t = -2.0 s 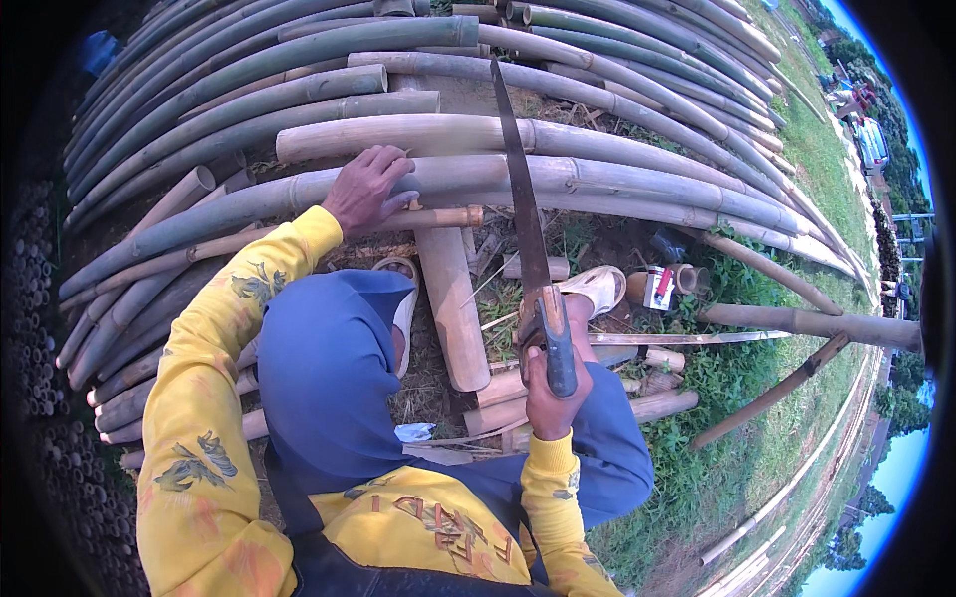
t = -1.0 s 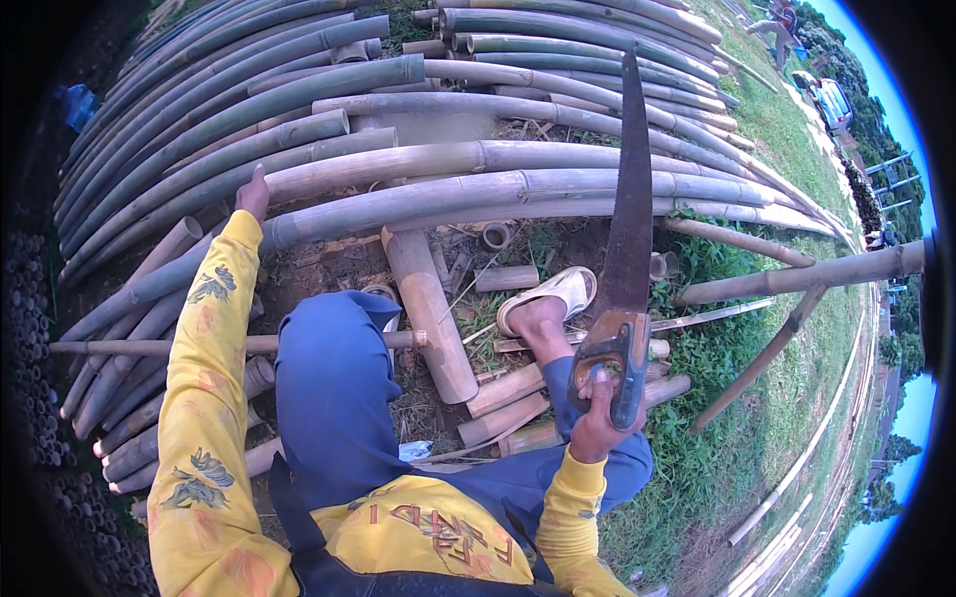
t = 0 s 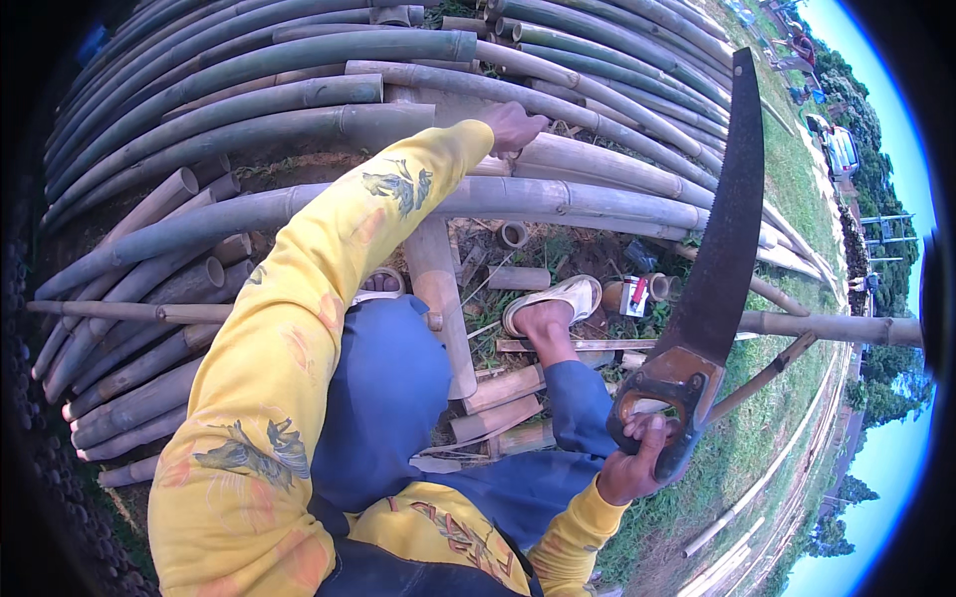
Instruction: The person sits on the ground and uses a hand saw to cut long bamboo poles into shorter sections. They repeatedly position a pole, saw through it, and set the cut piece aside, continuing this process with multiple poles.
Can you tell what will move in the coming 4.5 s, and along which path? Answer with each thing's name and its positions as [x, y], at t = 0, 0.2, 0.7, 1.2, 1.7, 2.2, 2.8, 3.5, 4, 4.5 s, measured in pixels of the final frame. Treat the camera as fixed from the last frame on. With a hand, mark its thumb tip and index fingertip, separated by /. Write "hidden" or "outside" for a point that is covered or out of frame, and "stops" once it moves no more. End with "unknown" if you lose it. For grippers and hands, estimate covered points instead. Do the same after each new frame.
hand saw: [717, 284] [675, 293] [638, 303] [615, 291] [654, 294] [617, 303] [504, 260] [515, 272] [512, 264] [509, 274]
long grey-green bamboo pole: [500, 196] [500, 196] [504, 191] [502, 193] [498, 195] [500, 193] [474, 187] [497, 183] stops
left hand: [537, 122]/[516, 146] [432, 146]/[416, 154] [437, 204]/[403, 178] [468, 135]/[436, 156] [451, 157]/[432, 164] [398, 219]/[386, 191] [341, 209]/[334, 176] [386, 204]/[371, 172] [378, 201]/[368, 168] [377, 203]/[366, 167]
right hand: [659, 417]/[659, 423] [624, 429]/[626, 434] [605, 432]/[608, 432] [589, 426]/[597, 423] [616, 410]/[621, 408] [594, 434]/[600, 430] [509, 368]/[518, 365] [516, 377]/[522, 378] [505, 358]/[514, 362] [506, 379]/[513, 380]

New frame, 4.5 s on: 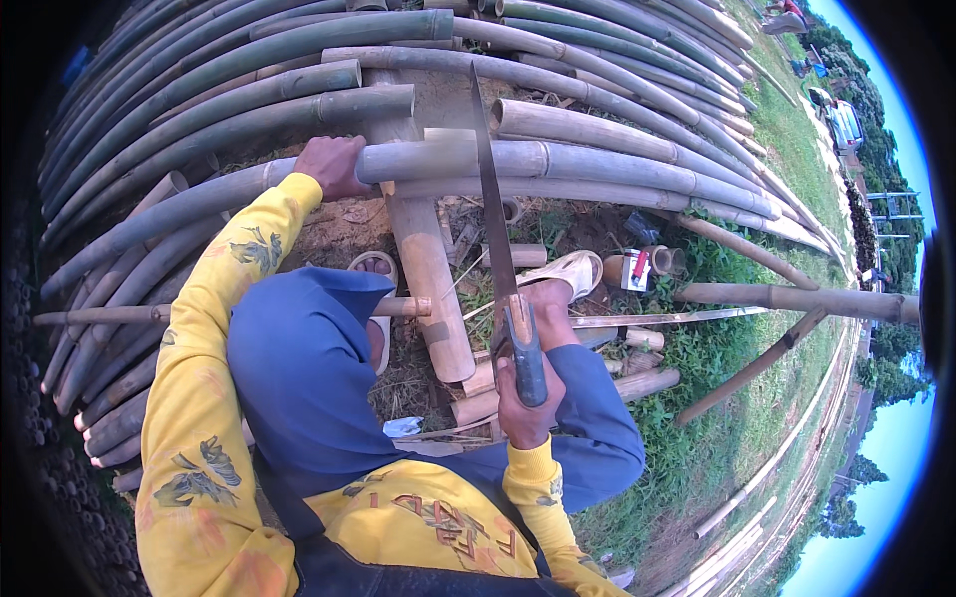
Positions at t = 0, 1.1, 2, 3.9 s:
hand saw: [500, 254] [500, 294] [499, 270] [493, 234]
right hand: [501, 362]/[508, 363] [506, 395]/[512, 379] [498, 388]/[507, 375] [498, 359]/[504, 349]

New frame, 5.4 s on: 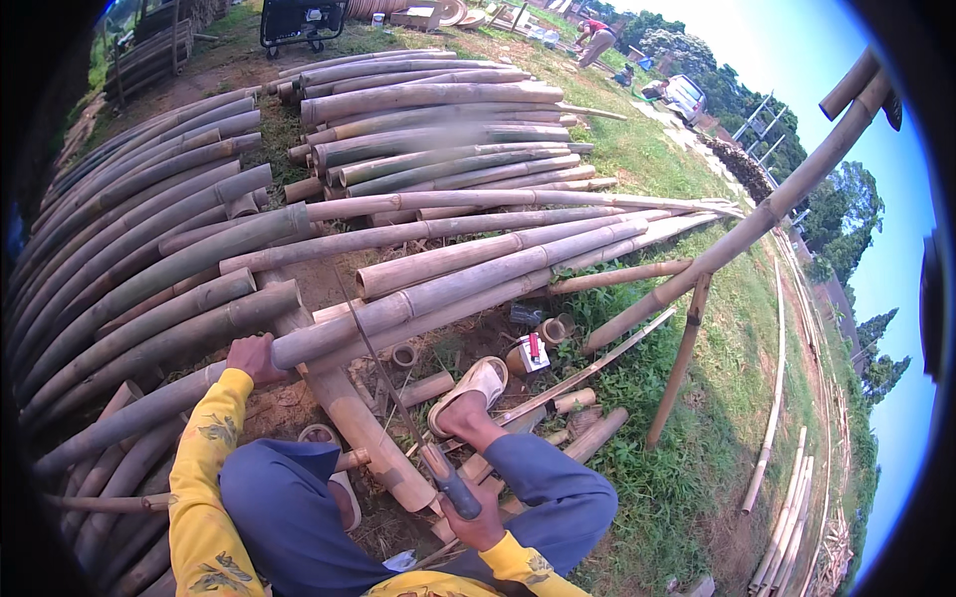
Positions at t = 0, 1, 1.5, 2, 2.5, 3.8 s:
hand saw: [400, 406] [411, 431] [401, 402] [392, 379] [378, 361] [384, 386]
right hand: [440, 493]/[444, 485] [446, 511]/[448, 499] [432, 484]/[434, 475] [425, 468]/[427, 457] [406, 444]/[410, 434] [414, 475]/[421, 465]

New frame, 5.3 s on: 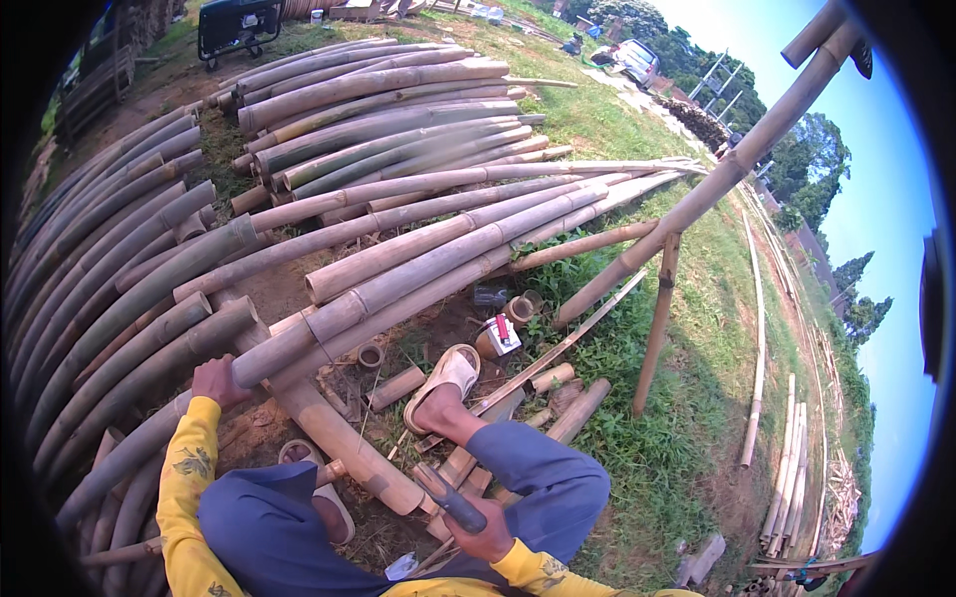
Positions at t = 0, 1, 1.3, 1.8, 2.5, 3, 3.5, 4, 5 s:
hand saw: [381, 425] [357, 387] [391, 442] [376, 421] [360, 399] [361, 431] [339, 449] [368, 366] [361, 399]
long grey-green bamboo pole: [320, 324] [329, 321] [320, 324] [323, 323] [324, 322] [318, 349] [300, 364] [325, 304] [330, 327]
left hand: [248, 394]/[228, 368] [249, 394]/[228, 368] [248, 395]/[228, 369] [250, 393]/[230, 367] [250, 389]/[232, 361] [245, 421]/[228, 393] [232, 434]/[213, 408] [246, 369]/[229, 346] [250, 385]/[236, 360]
right hand: [436, 509]/[437, 495] [405, 475]/[410, 468] [442, 523]/[443, 509] [429, 504]/[431, 491] [400, 468]/[405, 460] [413, 505]/[419, 500] [391, 527]/[397, 520] [420, 469]/[425, 460] [406, 485]/[414, 483]

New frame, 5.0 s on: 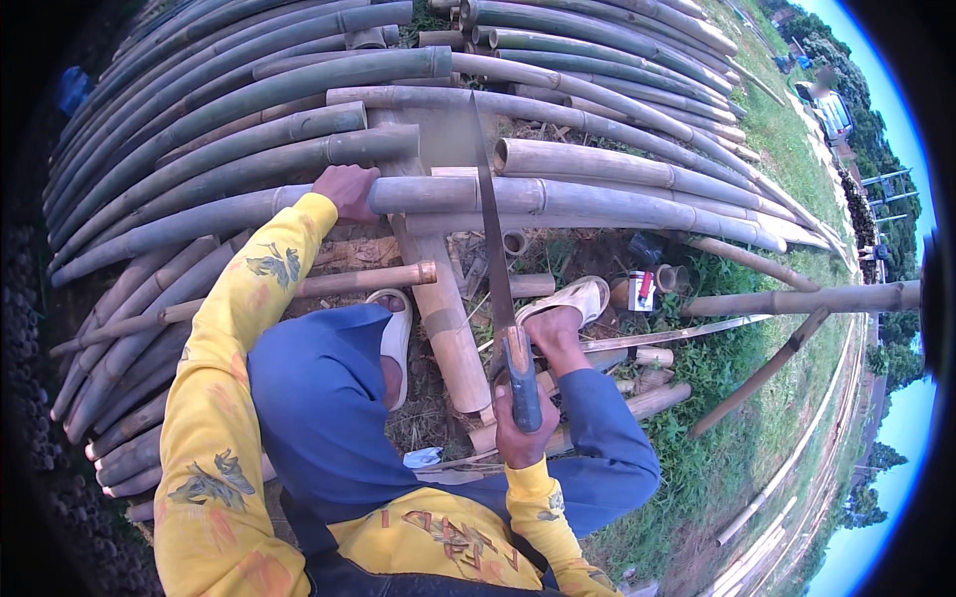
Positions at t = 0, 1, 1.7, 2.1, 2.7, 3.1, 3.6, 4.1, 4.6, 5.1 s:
hand saw: [500, 284] [487, 307] [489, 297] [487, 293] [490, 344] [490, 348] [492, 340] [528, 321] [509, 351] [502, 263]
long grey-green bamboo pole: [490, 194] [482, 196] [486, 201] [486, 201] [481, 199] [482, 200] [486, 199] [511, 207] [488, 209] [483, 220]
left hand: [373, 216]/[368, 185] [371, 221]/[364, 189] [365, 213]/[366, 189] [369, 215]/[368, 186] [371, 218]/[367, 187] [368, 221]/[367, 189] [372, 220]/[370, 188] [381, 233]/[379, 197] [346, 251]/[339, 210] [353, 262]/[338, 219]
right hand: [499, 392]/[508, 392] [485, 404]/[492, 398] [482, 403]/[489, 399] [483, 396]/[490, 392] [485, 420]/[492, 406] [487, 423]/[495, 419] [486, 415]/[495, 407] [527, 422]/[537, 416] [517, 455]/[529, 445] [492, 377]/[503, 370]

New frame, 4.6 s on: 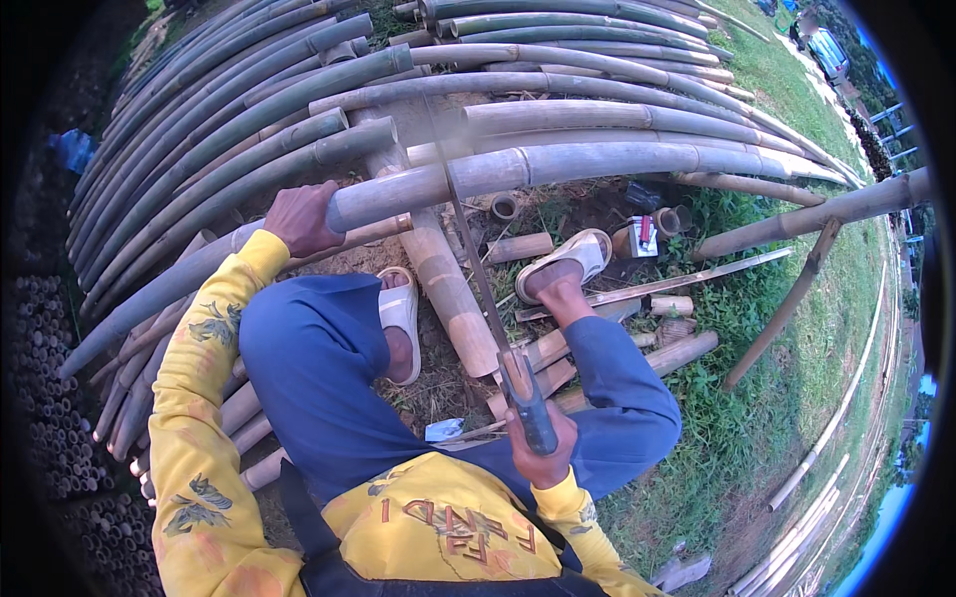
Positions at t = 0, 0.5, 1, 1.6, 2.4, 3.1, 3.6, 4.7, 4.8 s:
hand saw: [485, 298] [462, 216] [451, 240] [471, 295] [458, 324] [447, 234] [451, 217] [468, 264] [478, 295]
long grey-green bamboo pole: [460, 178] [459, 189] [444, 178] [439, 186] [432, 198] [443, 182] [452, 188] stops
left hand: [337, 235]/[328, 201] [345, 244]/[328, 210] [329, 237]/[319, 201] [328, 249]/[316, 214] [328, 261]/[320, 227] [333, 239]/[327, 208] [339, 246]/[337, 214] stops
right hand: [506, 404]/[517, 393] [469, 324]/[481, 318] [467, 351]/[478, 332] [495, 394]/[504, 375] [477, 425]/[485, 405] [469, 339]/[475, 333] [467, 310]/[474, 306] [487, 356]/[491, 339] [495, 382]/[499, 363]

